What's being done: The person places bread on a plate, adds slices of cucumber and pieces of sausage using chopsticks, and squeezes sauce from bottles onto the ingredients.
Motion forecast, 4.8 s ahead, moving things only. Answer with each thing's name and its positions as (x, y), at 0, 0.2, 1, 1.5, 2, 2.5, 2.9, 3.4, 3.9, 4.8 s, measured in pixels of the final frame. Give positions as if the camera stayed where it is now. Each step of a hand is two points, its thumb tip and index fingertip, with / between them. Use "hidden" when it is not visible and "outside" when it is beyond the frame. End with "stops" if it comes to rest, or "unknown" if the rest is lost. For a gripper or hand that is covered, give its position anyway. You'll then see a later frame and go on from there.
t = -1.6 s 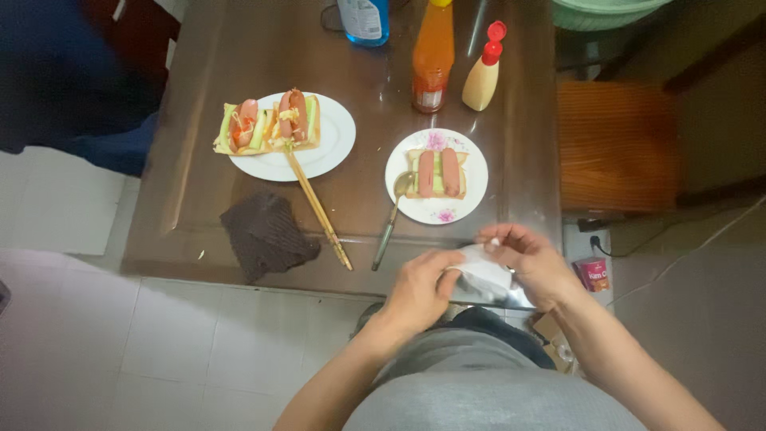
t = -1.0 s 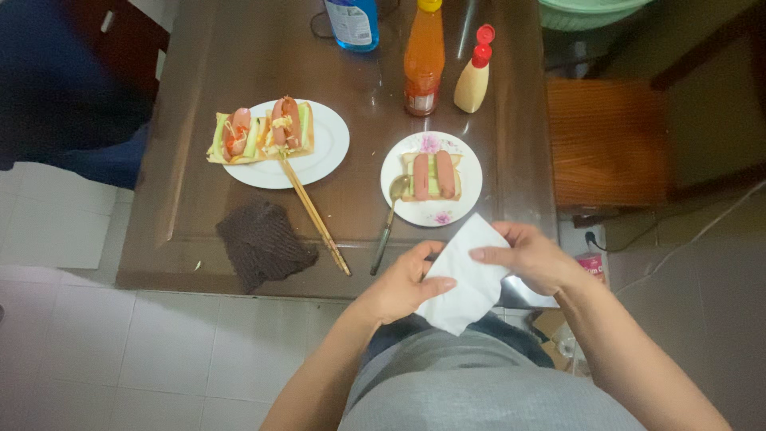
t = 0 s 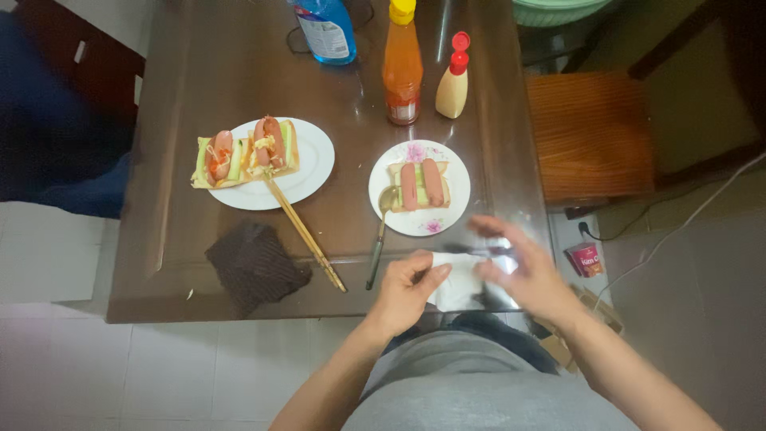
white paper napkin: (458, 280) (455, 278) (444, 264) (441, 253) (447, 239) (450, 241) (456, 242) (439, 233) stops
pair of wooden chopsticks: (304, 232) (304, 232) (304, 232) (304, 232) (304, 232) (304, 232) (304, 232) (304, 232) (310, 235) (455, 242)
left hand: (447, 270)/(448, 272) (438, 270)/(442, 263) (426, 265)/(425, 257) (430, 253)/(413, 242) (435, 259)/(433, 240) (437, 264)/(430, 242) (451, 273)/(444, 253) (374, 248)/(368, 245) (329, 244)/(309, 237) (452, 235)/(463, 239)
right hand: (481, 256)/(478, 219) (459, 268)/(459, 252) (461, 244)/(467, 232) (443, 265)/(446, 265) (454, 249)/(449, 233) (463, 244)/(466, 219) (477, 234)/(475, 217) (417, 267)/(409, 254) (398, 267)/(392, 260) (463, 253)/(458, 234)

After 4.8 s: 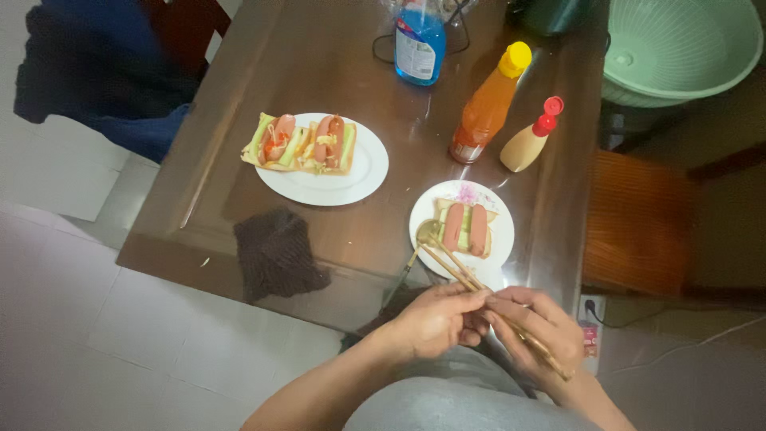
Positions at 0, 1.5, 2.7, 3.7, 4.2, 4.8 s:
pair of wooden chopsticks: (493, 309) (527, 279) (441, 203) (551, 279) (466, 210) (485, 226)
pink sausage piece: (454, 226) (452, 231) (359, 161) stops
pink sausage piece: (479, 230) (479, 230) hidden (472, 230) (397, 172) (370, 160)
left hand: (480, 292)/(490, 299) (452, 261)/(443, 237) (421, 238)/(418, 226) (481, 278)/(465, 242) (443, 248)/(408, 207) (425, 248)/(418, 233)
right hand: (491, 317)/(493, 298) (560, 284)/(547, 282) (478, 197)/(463, 201) (595, 277)/(572, 281) (505, 205)/(487, 211) (530, 226)/(507, 225)

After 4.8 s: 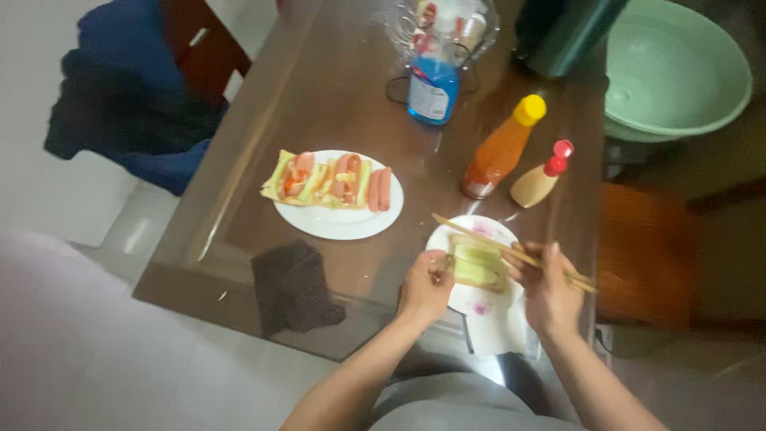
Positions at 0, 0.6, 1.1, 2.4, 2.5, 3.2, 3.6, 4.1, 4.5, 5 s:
pair of wooden chopsticks: (515, 253) (566, 318) (561, 301) (555, 295) (557, 294) (558, 293) (445, 258) (461, 256) (584, 334) (572, 306)
cucumber slice: (476, 255) (476, 255) (481, 251) (353, 216) stops
cucumber slice: (474, 273) (474, 273) (474, 273) (474, 273) (494, 249) (480, 245) (385, 221) (355, 212) stops
slice of white bread: (479, 263) (479, 263) (479, 263) (479, 263) (479, 263) (479, 263) (479, 263) (479, 263) (479, 263) (499, 246)
gold spoon with dark handle: (470, 276) (470, 276) (470, 276) (470, 276) (470, 276) (470, 276) (470, 276) (470, 276) (461, 280) (450, 284)
left hand: (449, 272)/(440, 258) (480, 274)/(468, 260) (460, 269)/(450, 258) (487, 275)/(466, 247) (488, 274)/(466, 248) (477, 242)/(476, 249) (386, 238)/(383, 239) (399, 247)/(396, 244) (470, 282)/(469, 267) (455, 282)/(450, 266)
right hand: (555, 251)/(531, 250) (597, 324)/(578, 316) (597, 306)/(577, 306) (565, 298)/(555, 288) (571, 292)/(558, 284) (566, 292)/(555, 287) (453, 269)/(450, 259) (470, 263)/(463, 248) (610, 340)/(595, 327) (586, 316)/(575, 309)

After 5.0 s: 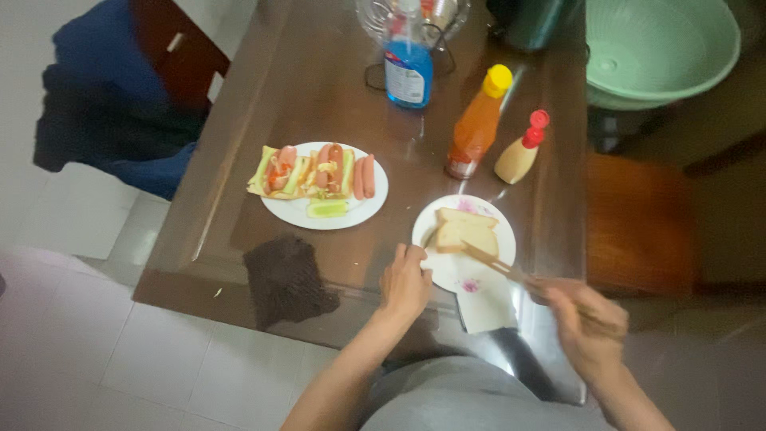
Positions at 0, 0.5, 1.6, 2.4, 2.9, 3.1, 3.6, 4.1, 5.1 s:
white paper napkin: (487, 309) (487, 309) (487, 309) (487, 309) (487, 309) (487, 309) (513, 283) (535, 260) (460, 235)
pair of wooden chopsticks: (539, 286) (491, 226) (355, 264) (334, 267) (332, 270) (331, 272) (333, 254) (338, 262) (338, 262)
slice of white bread: (467, 232) (405, 192) (370, 183) stops
gold spoon with dark handle: (402, 281) (404, 274) (395, 277) (406, 267) (380, 268) (368, 262) (380, 277) stops
left hand: (428, 273)/(422, 257) (409, 276)/(403, 266) (369, 258)/(372, 258) (336, 261)/(319, 251) (343, 264)/(322, 248) (353, 263)/(344, 253) (359, 255)/(354, 245) (429, 271)/(398, 246) (416, 238)/(427, 242)
right hand: (552, 294)/(542, 289) (537, 205)/(523, 218) (391, 288)/(387, 269) (386, 311)/(373, 296) (393, 307)/(385, 298) (386, 295)/(379, 289) (450, 312)/(442, 295) (538, 284)/(541, 276) (441, 282)/(436, 252)

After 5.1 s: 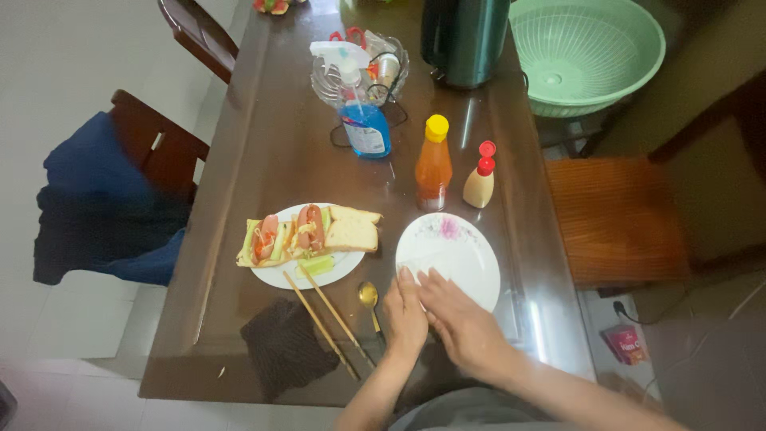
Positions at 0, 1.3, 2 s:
white paper napkin: (433, 266) (435, 246) (423, 255)
right hand: (435, 310)/(424, 282) (437, 297)/(434, 260) (426, 307)/(413, 272)

